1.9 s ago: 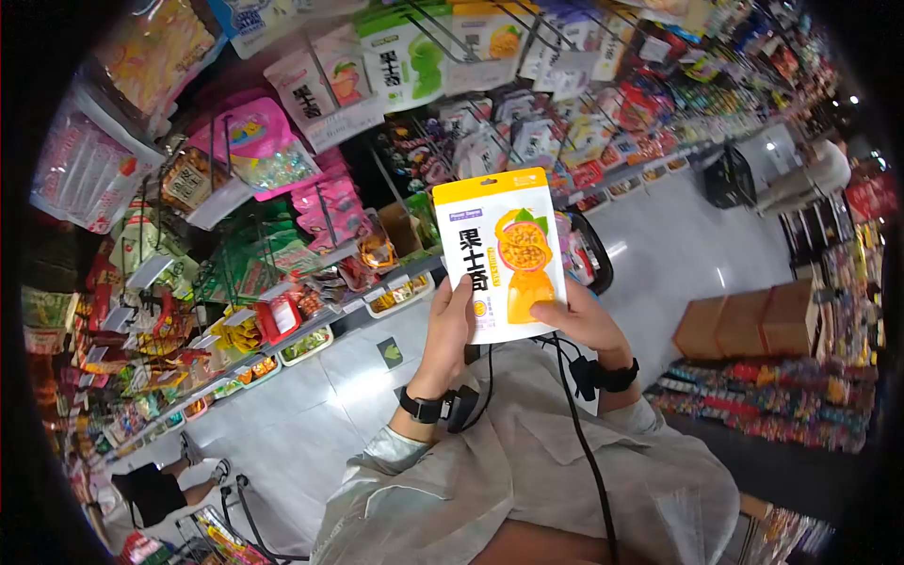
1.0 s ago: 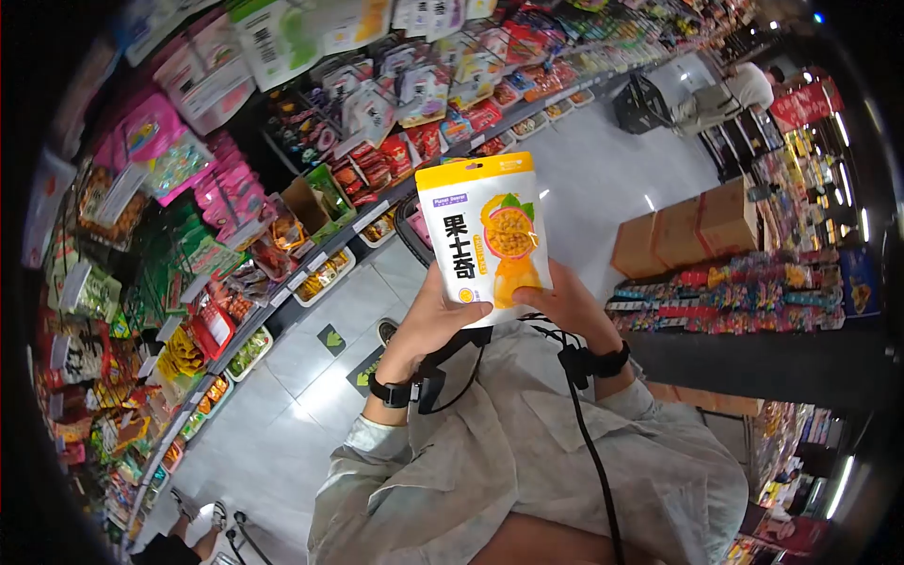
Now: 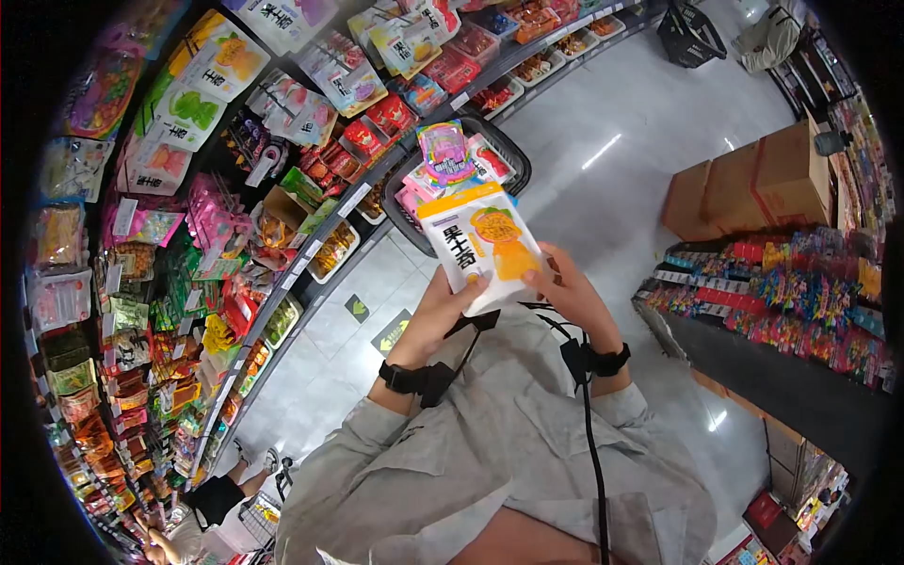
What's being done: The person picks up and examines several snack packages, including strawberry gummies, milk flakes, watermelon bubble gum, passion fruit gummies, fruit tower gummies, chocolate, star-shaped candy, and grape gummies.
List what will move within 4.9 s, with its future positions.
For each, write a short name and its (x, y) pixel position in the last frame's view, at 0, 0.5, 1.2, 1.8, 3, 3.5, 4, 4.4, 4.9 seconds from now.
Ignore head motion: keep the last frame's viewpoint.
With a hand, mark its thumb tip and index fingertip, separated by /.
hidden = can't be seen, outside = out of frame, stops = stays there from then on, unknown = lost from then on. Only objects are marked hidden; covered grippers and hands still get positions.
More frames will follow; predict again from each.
yellow and white passion fruit gummy pouch: (484, 247) (436, 193) (427, 192) stops
pink and white strawberry gummy pouch: (435, 18) (435, 18) (435, 18) (435, 18) (430, 26) (431, 52) (457, 67) (466, 66) (510, 89)
left hand: (488, 276)/(482, 255) (433, 197)/(430, 189) (564, 134)/(564, 136) (563, 90)/(564, 94) (448, 38)/(449, 40) (446, 43)/(446, 46) (441, 44)/(441, 47) (447, 60)/(446, 62) (472, 71)/(468, 72)
right hand: (530, 274)/(531, 252) (516, 198)/(512, 182) (647, 155)/(638, 147) (642, 98)/(633, 93) outside outside (456, 5)/(458, 9) (474, 8)/(473, 11) (504, 22)/(502, 24)

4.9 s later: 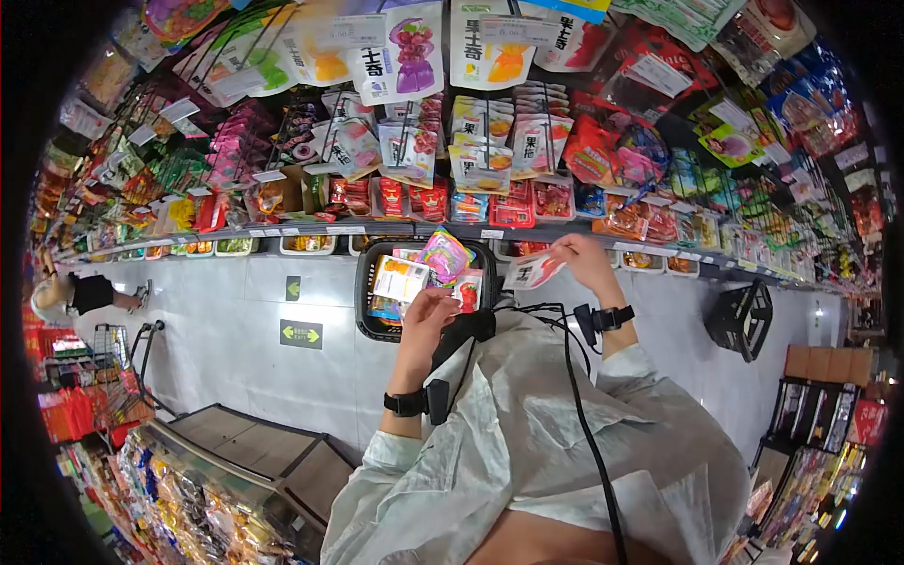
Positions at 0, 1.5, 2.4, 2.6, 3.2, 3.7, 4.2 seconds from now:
pink and white strawberry gummy pouch: (534, 268) (514, 326) (460, 311) (423, 308) stops
left hand: (450, 302)/(452, 293) (564, 417)/(560, 404) (447, 405)/(452, 395) (447, 416)/(454, 407) (475, 402)/(482, 401) (544, 421)/(548, 419) (588, 428)/(588, 427)
right hand: (557, 249)/(555, 247) (601, 387)/(592, 373) (516, 386)/(527, 362) (515, 401)/(524, 380) (542, 430)/(543, 414) (599, 428)/(598, 412) (621, 419)/(620, 406)

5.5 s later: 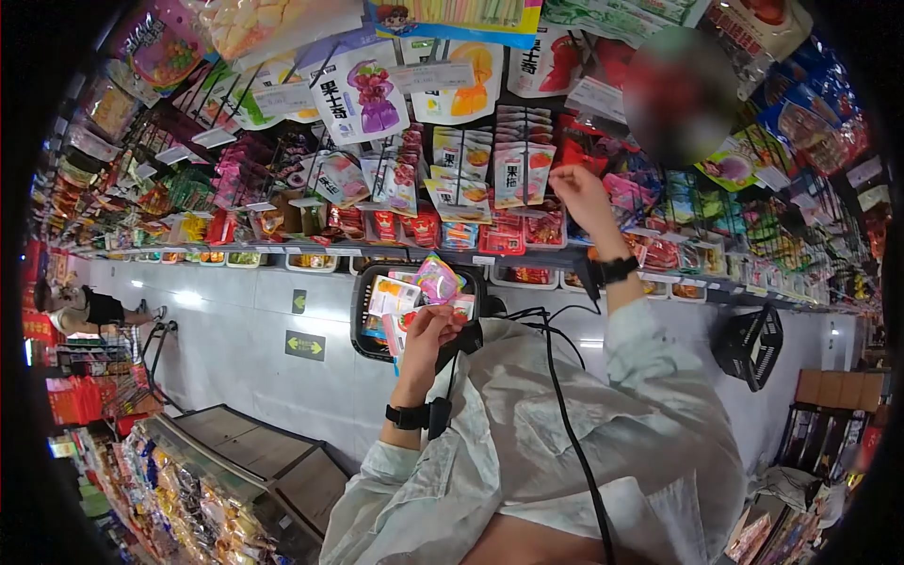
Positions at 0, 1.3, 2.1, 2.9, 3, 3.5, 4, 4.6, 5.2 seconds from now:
pale blue strawberry Fruit Tower pouch: (523, 174) (531, 236) (533, 350) (551, 370) (551, 382) (506, 428) (461, 428) (424, 424) (389, 382)
left hand: (444, 315)/(450, 312) (421, 308)/(429, 305) (473, 391)/(460, 354) (523, 438)/(527, 428) (530, 453)/(534, 443) (500, 501)/(503, 500) (432, 520)/(436, 508) (371, 525)/(373, 509) (335, 463)/(342, 448)
right hand: (553, 183)/(554, 172) (545, 209)/(543, 207) (568, 364)/(564, 356) (562, 455)/(560, 437) (569, 468)/(566, 451) (534, 507)/(530, 491) (456, 526)/(456, 511) (391, 524)/(392, 511) (361, 452)/(363, 432)

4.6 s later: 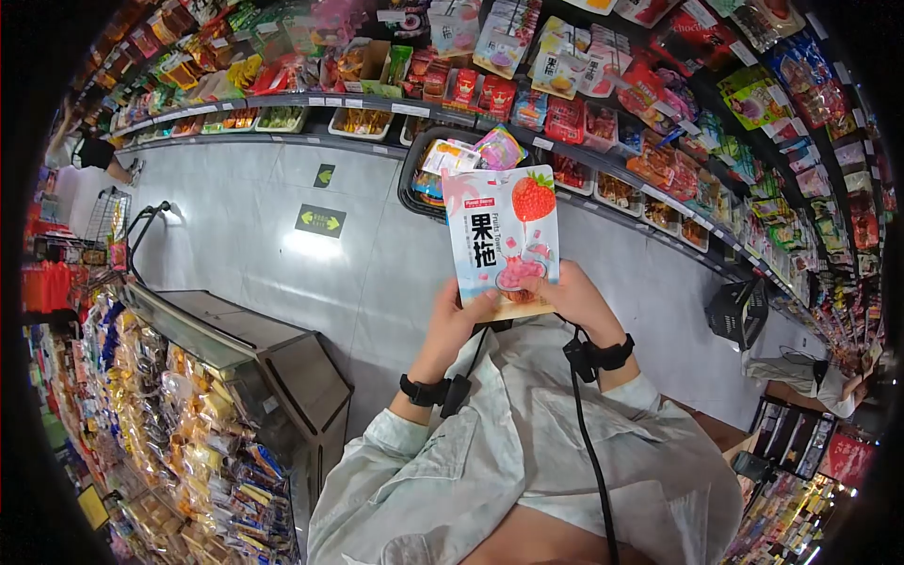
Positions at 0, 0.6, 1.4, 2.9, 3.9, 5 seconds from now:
pale blue strawberry Fruit Tower pouch: (503, 243) (456, 217) (484, 173) stops
left hand: (492, 291)/(490, 276) (459, 201)/(457, 200) (508, 133)/(492, 127) (269, 157)/(278, 157) (285, 54)/(290, 57) (300, 17)/(306, 17)
right hand: (524, 283)/(519, 273) (500, 187)/(493, 179) (548, 134)/(549, 123) (316, 139)/(320, 133) (329, 44)/(332, 44) (319, 52)/(328, 52)

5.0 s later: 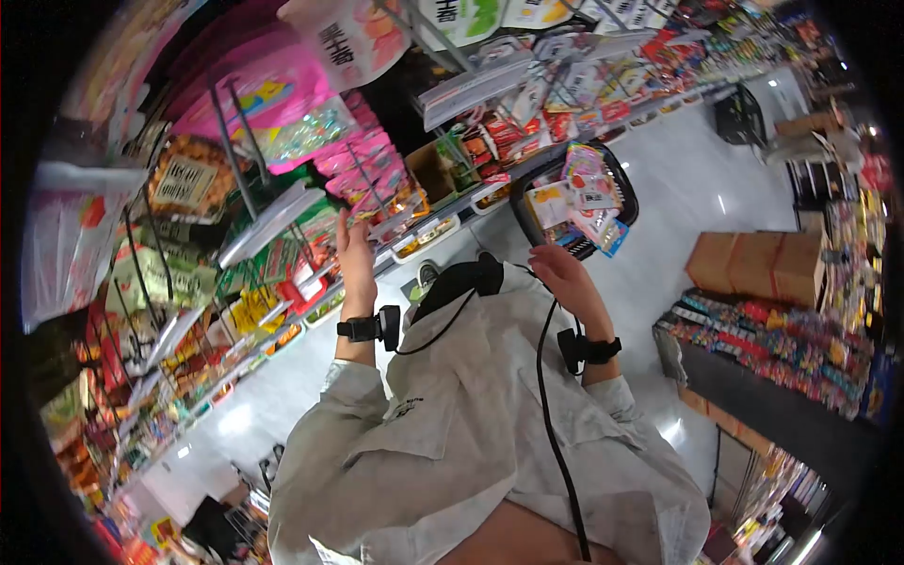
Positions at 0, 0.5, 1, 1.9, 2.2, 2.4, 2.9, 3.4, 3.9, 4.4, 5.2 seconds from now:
pink fried-egg candy pouch: (379, 195) (380, 194) (403, 259) (524, 301) (543, 328) (566, 334) (605, 321) (615, 310) (633, 291) (635, 248) (592, 204)
left hand: (357, 223)/(345, 209) (365, 225)/(373, 218) (411, 286)/(415, 278) (552, 378)/(531, 361) (578, 414)/(568, 401) (584, 423)/(576, 411) (632, 402)/(625, 388) (690, 354)/(680, 342) (721, 320)/(712, 310) (717, 269)/(708, 262) (710, 236)/(707, 232)
right hand: (536, 267)/(533, 253) (540, 287)/(538, 272) (552, 258)/(543, 246) (580, 341)/(572, 319) (591, 391)/(585, 368) (605, 418)/(598, 386) (646, 399)/(644, 371) (706, 340)/(695, 321) (723, 309)/(714, 293) (726, 273)/(720, 261) (732, 213)/(723, 208)

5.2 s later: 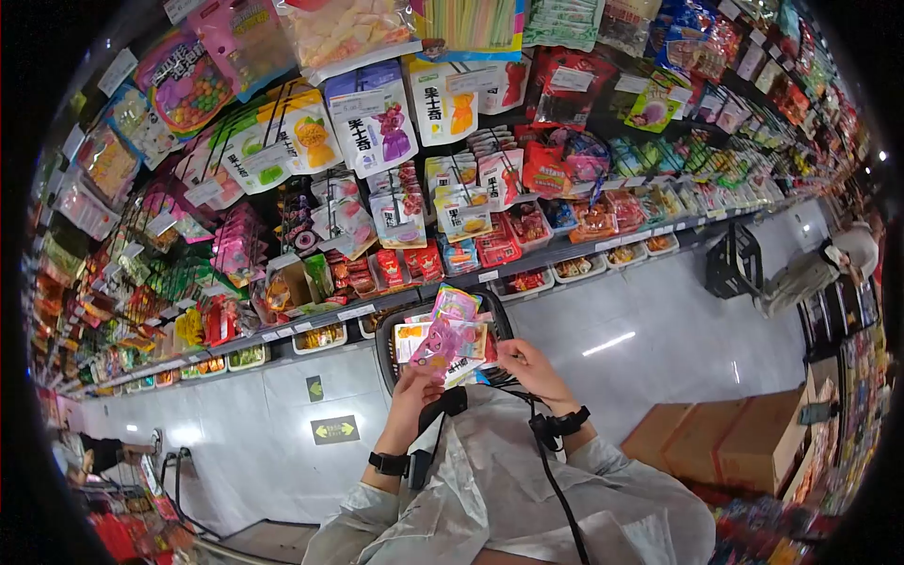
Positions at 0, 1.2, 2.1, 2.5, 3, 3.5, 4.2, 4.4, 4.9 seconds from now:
pink fried-egg candy pouch: (441, 346) (412, 343) stops
red chocolate bag: (569, 88) (569, 88) (569, 88) (569, 88) (569, 88) (568, 92) (592, 118) (602, 130) (620, 171)
left hand: (426, 374)/(432, 372) (515, 414)/(521, 413) (649, 366)/(647, 367) (626, 286)/(627, 290) (580, 229)/(582, 232) (571, 160)/(571, 160) (592, 159)/(587, 163) (594, 176)/(578, 180) (617, 215)/(613, 209)
right hand: (501, 356)/(499, 351) (581, 402)/(578, 394) (667, 356)/(662, 352) (662, 295)/(659, 290) (629, 189)/(621, 189) (602, 119)/(605, 101) (621, 124)/(612, 120) (630, 134)/(621, 128) (648, 172)/(646, 175)

